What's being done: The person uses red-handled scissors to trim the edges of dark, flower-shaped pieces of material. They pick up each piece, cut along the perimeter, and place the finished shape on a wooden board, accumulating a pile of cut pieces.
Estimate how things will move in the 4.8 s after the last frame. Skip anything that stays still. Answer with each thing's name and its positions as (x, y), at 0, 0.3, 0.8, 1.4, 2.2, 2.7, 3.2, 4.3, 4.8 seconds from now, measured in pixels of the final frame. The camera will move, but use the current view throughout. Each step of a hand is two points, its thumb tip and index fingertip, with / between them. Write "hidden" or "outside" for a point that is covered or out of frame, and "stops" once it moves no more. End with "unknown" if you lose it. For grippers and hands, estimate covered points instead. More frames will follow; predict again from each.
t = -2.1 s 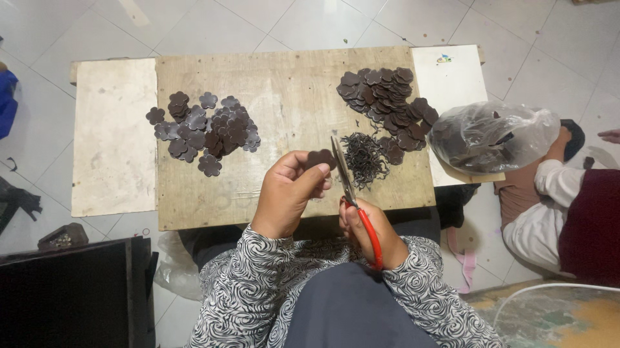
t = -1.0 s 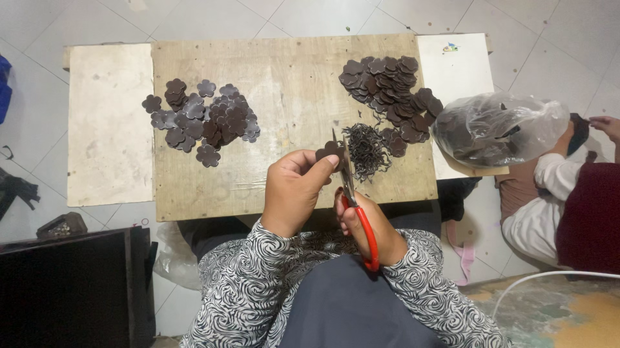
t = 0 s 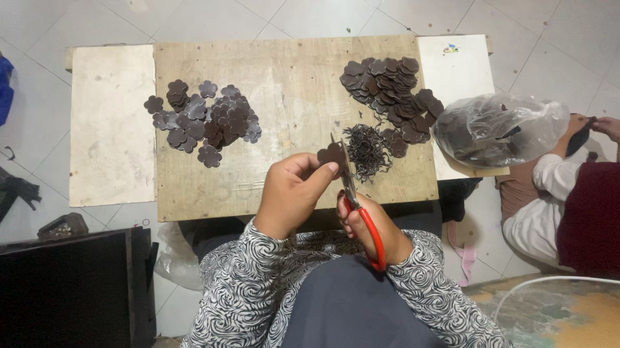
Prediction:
dark brown flower cutout: (332, 158) (329, 160) (326, 161) (327, 168) (330, 173) (328, 172) (325, 174) (336, 179) (334, 174)
left hand: (332, 167)/(335, 172) (329, 171)/(329, 176) (326, 170)/(328, 176) (329, 172)/(330, 171) (333, 174)/(335, 180) (332, 175)/(333, 177) (329, 180)/(329, 180) (337, 181)/(339, 188) (337, 176)/(337, 176)
right hand: (353, 215)/(345, 219) (352, 215)/(342, 221) (350, 217)/(342, 223) (352, 220)/(338, 222) (362, 226)/(338, 225) (360, 227)/(340, 226) (353, 231)/(341, 221) (364, 228)/(330, 215) (359, 220)/(340, 222)

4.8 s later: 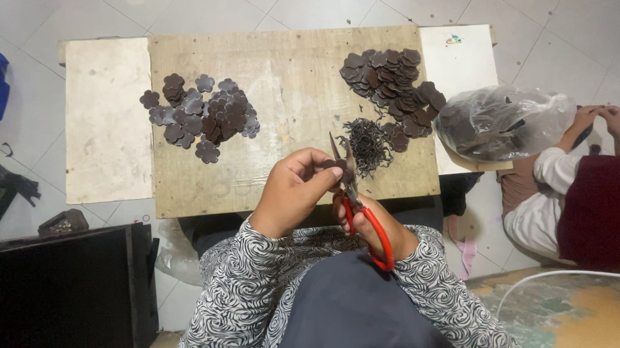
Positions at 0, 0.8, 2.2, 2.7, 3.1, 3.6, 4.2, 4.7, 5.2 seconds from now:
left hand: (337, 172)/(337, 172) (338, 170)/(337, 173) (329, 173)/(333, 172) (331, 178)/(333, 175) (329, 179)/(330, 177) (329, 182)/(329, 181) (336, 178)/(338, 181) (338, 178)/(336, 180) (339, 174)/(339, 175)
right hand: (359, 216)/(340, 218) (364, 220)/(337, 220) (366, 230)/(329, 217) (360, 230)/(331, 210) (359, 231)/(334, 218) (359, 232)/(336, 223) (366, 229)/(336, 216) (364, 227)/(338, 221) (357, 215)/(334, 201)

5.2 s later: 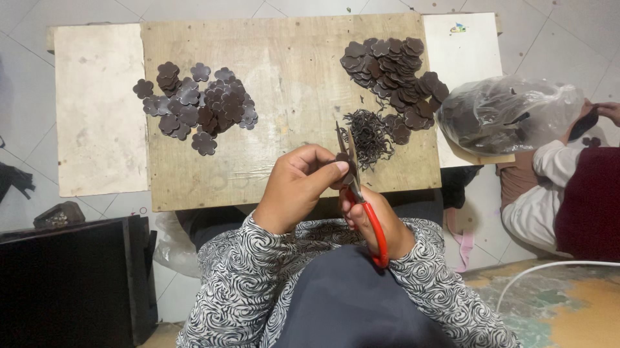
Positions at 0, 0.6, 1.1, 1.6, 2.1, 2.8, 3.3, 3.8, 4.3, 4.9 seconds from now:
red-handled scissors: (358, 196) (357, 194) (357, 194) (355, 194) (359, 188) (380, 171) (406, 164) (424, 155) stops
dark brown flower cutout: (340, 164) (332, 160) (331, 160) (327, 158) (324, 152) (259, 119) hidden hidden hidden hidden
heap of thin dark trimmings: (367, 135) (367, 135) (367, 135) (367, 135) (367, 135) (367, 135) (367, 135) (367, 135) (367, 135) (372, 118)
left hand: (339, 167)/(339, 168) (334, 163)/(334, 161) (332, 162)/(332, 162) (327, 157)/(329, 158) (326, 159)/(328, 150) (263, 121)/(260, 111) (215, 121)/(140, 121) (192, 80)/(151, 72) (355, 192)/(320, 131) (349, 118)/(349, 107)
right hand: (357, 208)/(334, 195) (352, 204)/(349, 212) (350, 200)/(347, 211) (348, 199)/(347, 211) (355, 192)/(348, 206) (376, 173)/(371, 190) (404, 165)/(392, 179) (434, 152)/(417, 164) (426, 150)/(410, 162) (420, 149)/(406, 162)

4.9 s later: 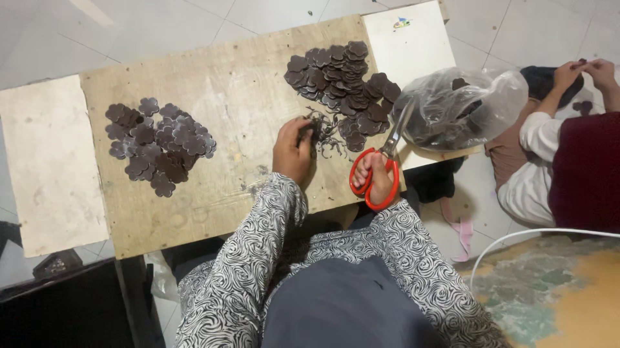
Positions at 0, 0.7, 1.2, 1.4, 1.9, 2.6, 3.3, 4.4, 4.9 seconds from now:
red-handled scissors: (386, 156) (386, 153) (390, 153) (388, 153) (387, 152) (383, 156) (403, 150) (333, 204) (333, 205)
dark brown flower cutout: (355, 141) (355, 141) (355, 141) (355, 141) (356, 138) (332, 141) (325, 180) (297, 159) (301, 160)
left hand: (308, 131)/(307, 120) (322, 159)/(307, 135) (349, 178)/(337, 143) (346, 185)/(334, 152) (358, 143)/(352, 125) (319, 142)/(320, 135) (310, 189)/(308, 183) (297, 161)/(294, 150) (304, 165)/(297, 159)
right hand: (384, 151)/(373, 165) (378, 148)/(370, 164) (378, 148)/(372, 163) (377, 147)/(370, 161) (376, 145)/(370, 160) (364, 147)/(355, 160) (364, 161)/(362, 163) (308, 235)/(313, 214) (317, 234)/(316, 215)

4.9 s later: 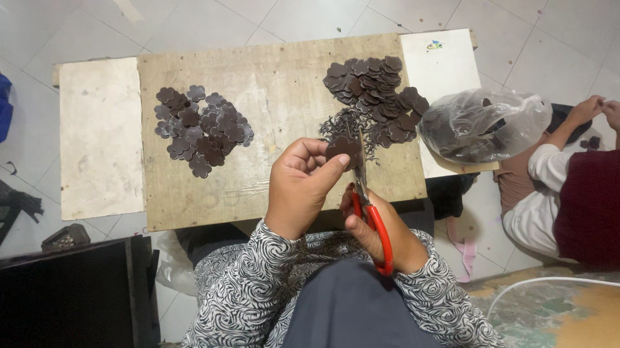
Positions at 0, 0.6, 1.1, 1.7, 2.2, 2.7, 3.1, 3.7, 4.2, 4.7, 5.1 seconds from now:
red-handled scissors: (364, 199) (365, 199) (365, 201) (362, 203) (359, 206) (359, 205) (357, 208) stops
dark brown flower cutout: (343, 152) (342, 152) (337, 154) (333, 157) (334, 164) (335, 162) (336, 164) (335, 166) stops
left hand: (342, 158)/(336, 152) (341, 158)/(334, 153) (337, 159)/(331, 151) (332, 161)/(327, 154) (336, 171)/(329, 157) (336, 168)/(331, 155) (338, 171)/(333, 160) (337, 171)/(331, 165) (337, 176)/(332, 171) (338, 173)/(335, 163) (338, 178)/(331, 163)
right hand: (349, 223)/(343, 209) (365, 217)/(352, 217) (366, 219)/(356, 220) (361, 220)/(356, 225) (359, 227)/(350, 223) (360, 222)/(350, 222) (359, 226)/(344, 221) (361, 228)/(341, 222) (359, 230)/(342, 220) (363, 229)/(339, 218) (356, 229)/(342, 221)

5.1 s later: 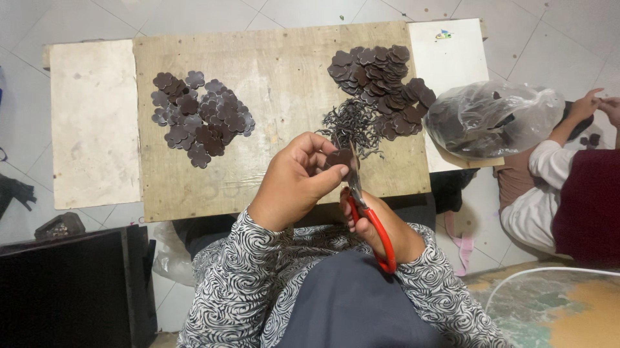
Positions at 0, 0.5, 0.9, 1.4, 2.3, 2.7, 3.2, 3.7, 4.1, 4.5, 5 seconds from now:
red-handled scissors: (359, 204) (362, 204) (361, 206) (363, 205) (366, 201) (365, 201) (366, 198) (368, 194) (367, 193) (364, 192) (358, 196)
dark brown flower cutout: (339, 162) (343, 168) (341, 169) (346, 170) (349, 168) (349, 169) (354, 167) (358, 163) (356, 162) (349, 160) (337, 161)
left hand: (343, 171)/(336, 156) (345, 174)/(344, 172) (344, 174)/(345, 175) (345, 172)/(346, 169) (348, 166)/(350, 166) (348, 168)/(350, 168) (349, 164)/(352, 164) (354, 160)/(354, 162) (350, 158)/(351, 161) (344, 156)/(344, 156) (335, 156)/(336, 157)
right hand: (361, 224)/(345, 215) (372, 227)/(336, 208) (370, 228)/(338, 213) (371, 227)/(338, 213) (376, 225)/(339, 207) (373, 224)/(344, 212) (373, 223)/(345, 213) (369, 207)/(350, 207) (367, 202)/(352, 209) (364, 200)/(352, 209) (357, 204)/(349, 215)

